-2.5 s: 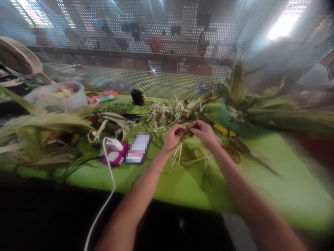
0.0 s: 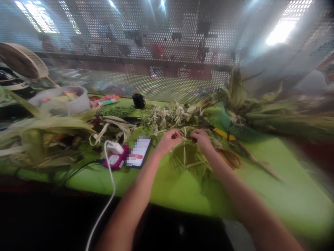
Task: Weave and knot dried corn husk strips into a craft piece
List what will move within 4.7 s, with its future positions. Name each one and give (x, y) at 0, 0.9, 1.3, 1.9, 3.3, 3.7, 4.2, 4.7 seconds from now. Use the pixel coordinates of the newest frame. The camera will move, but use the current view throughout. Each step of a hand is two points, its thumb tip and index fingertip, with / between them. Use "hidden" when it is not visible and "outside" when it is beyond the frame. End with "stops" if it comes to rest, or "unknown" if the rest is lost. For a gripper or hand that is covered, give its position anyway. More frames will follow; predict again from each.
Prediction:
right hand: (190, 134)/(192, 137) (186, 135)/(188, 136) (182, 138)/(187, 137) (196, 134)/(192, 129) (184, 134)/(187, 136) (185, 136)/(184, 135) (187, 135)/(186, 136) (187, 135)/(187, 136)

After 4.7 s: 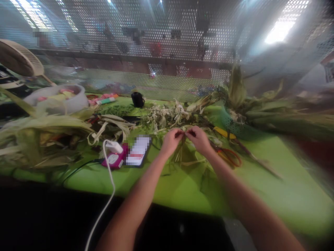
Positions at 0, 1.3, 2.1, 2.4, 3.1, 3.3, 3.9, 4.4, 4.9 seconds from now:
knotted corn husk strips: (184, 135) (184, 133) (181, 132) (184, 131) (185, 133) (184, 134) (181, 135) (180, 130) (179, 129)
yellow-handled scissors: (225, 154) (225, 154) (225, 154) (225, 154) (225, 154) (225, 154) (222, 156) (221, 156) (203, 159)
left hand: (183, 134)/(184, 134) (180, 130)/(179, 131) (181, 130)/(180, 130) (183, 131)/(181, 128) (186, 133)/(185, 134) (184, 132)/(184, 134) (182, 130)/(181, 132) (180, 129)/(179, 130) (179, 129)/(178, 129)
right hand: (187, 134)/(187, 135) (188, 132)/(191, 134) (184, 135)/(185, 132) (184, 133)/(185, 134) (188, 131)/(189, 133) (189, 132)/(190, 133) (225, 162)/(223, 151) (221, 158)/(215, 151) (206, 157)/(195, 157)

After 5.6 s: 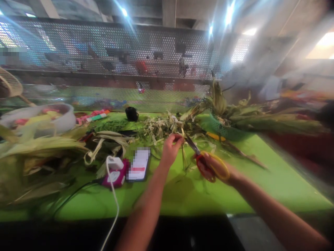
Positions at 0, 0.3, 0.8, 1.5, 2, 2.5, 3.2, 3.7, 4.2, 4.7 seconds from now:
knotted corn husk strips: (183, 138) (183, 138) (185, 143) (189, 143) (189, 141) (187, 140) (184, 137) (183, 139) (183, 139) (187, 139)
yellow-handled scissors: (205, 159) (206, 158) (219, 160) (216, 163) (216, 163) (216, 163) (216, 163) (222, 158) (218, 153) (208, 151)
left hand: (183, 139)/(182, 139) (183, 139)/(182, 139) (186, 140)/(183, 140) (190, 145)/(189, 144) (189, 144)/(187, 143) (180, 136)/(184, 139) (183, 139)/(183, 140) (182, 139)/(182, 140) (183, 139)/(183, 140) (185, 142)/(185, 142)
right hand: (204, 154)/(196, 161) (203, 154)/(198, 158) (213, 150)/(211, 147) (187, 134)/(187, 138) (188, 136)/(191, 138) (190, 134)/(192, 137) (197, 139)/(193, 136) (225, 163)/(223, 153) (221, 163)/(215, 153) (208, 160)/(203, 148)

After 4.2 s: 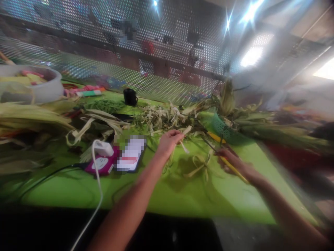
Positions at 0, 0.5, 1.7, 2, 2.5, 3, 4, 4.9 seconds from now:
yellow-handled scissors: (221, 156) (212, 153) (206, 138) (202, 135) (207, 134) hidden hidden (198, 152)
left hand: (184, 135)/(184, 136) (187, 138)/(186, 138) (185, 138)/(185, 132) (185, 139)/(185, 134) (183, 134)/(183, 135) (178, 130)/(178, 129) (182, 134)/(181, 135) (183, 135)/(182, 137)
right hand: (220, 167)/(215, 154) (208, 161)/(203, 148) (198, 138)/(200, 133) (193, 133)/(196, 128) (198, 133)/(199, 129) unknown

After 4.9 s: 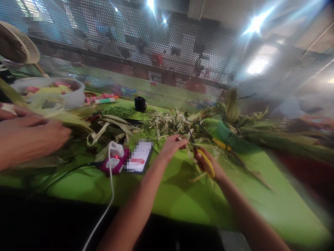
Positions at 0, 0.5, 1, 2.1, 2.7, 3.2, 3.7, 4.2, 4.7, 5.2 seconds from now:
knotted corn husk strips: (188, 142) (186, 141) (181, 136) (180, 136) (186, 141) (186, 143) (191, 158) (187, 145) (178, 135) (184, 138)
yellow-handled scissors: (203, 157) (204, 157) hidden (215, 162) (234, 167) stops
pale corn husk piece with wide leaves: hidden hidden hidden hidden (107, 118) (107, 118) (107, 118) (166, 120) (188, 121) (191, 125)
left hand: (188, 140)/(187, 142) (187, 138)/(184, 138) (177, 130)/(174, 132) (178, 133)/(176, 131) (187, 139)/(185, 136) (186, 138)/(185, 141) (198, 158)/(194, 160) (190, 146)/(189, 147) (183, 133)/(178, 129) (188, 137)/(187, 136)

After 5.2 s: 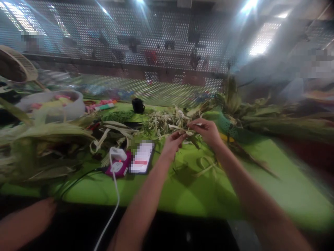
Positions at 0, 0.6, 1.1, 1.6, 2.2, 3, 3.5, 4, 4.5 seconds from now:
pale corn husk piece with wide leaves: (184, 123) (185, 127) (188, 131) (193, 129) (197, 127) (199, 130) (202, 127) (193, 134) (193, 134)
left hand: (186, 134)/(186, 133) (186, 135)/(183, 132) (187, 138)/(184, 135) (189, 140)/(186, 137) (183, 138)/(179, 127) (188, 140)/(187, 138) (177, 131)/(173, 129) (182, 134)/(176, 131) (184, 137)/(179, 133)
right hand: (190, 126)/(189, 125) (186, 134)/(189, 132) (185, 137)/(190, 134) (190, 132)/(194, 136) (195, 130)/(194, 129) (190, 133)/(192, 133) (192, 130)/(194, 132) (184, 140)/(186, 140) (187, 139)/(189, 139)

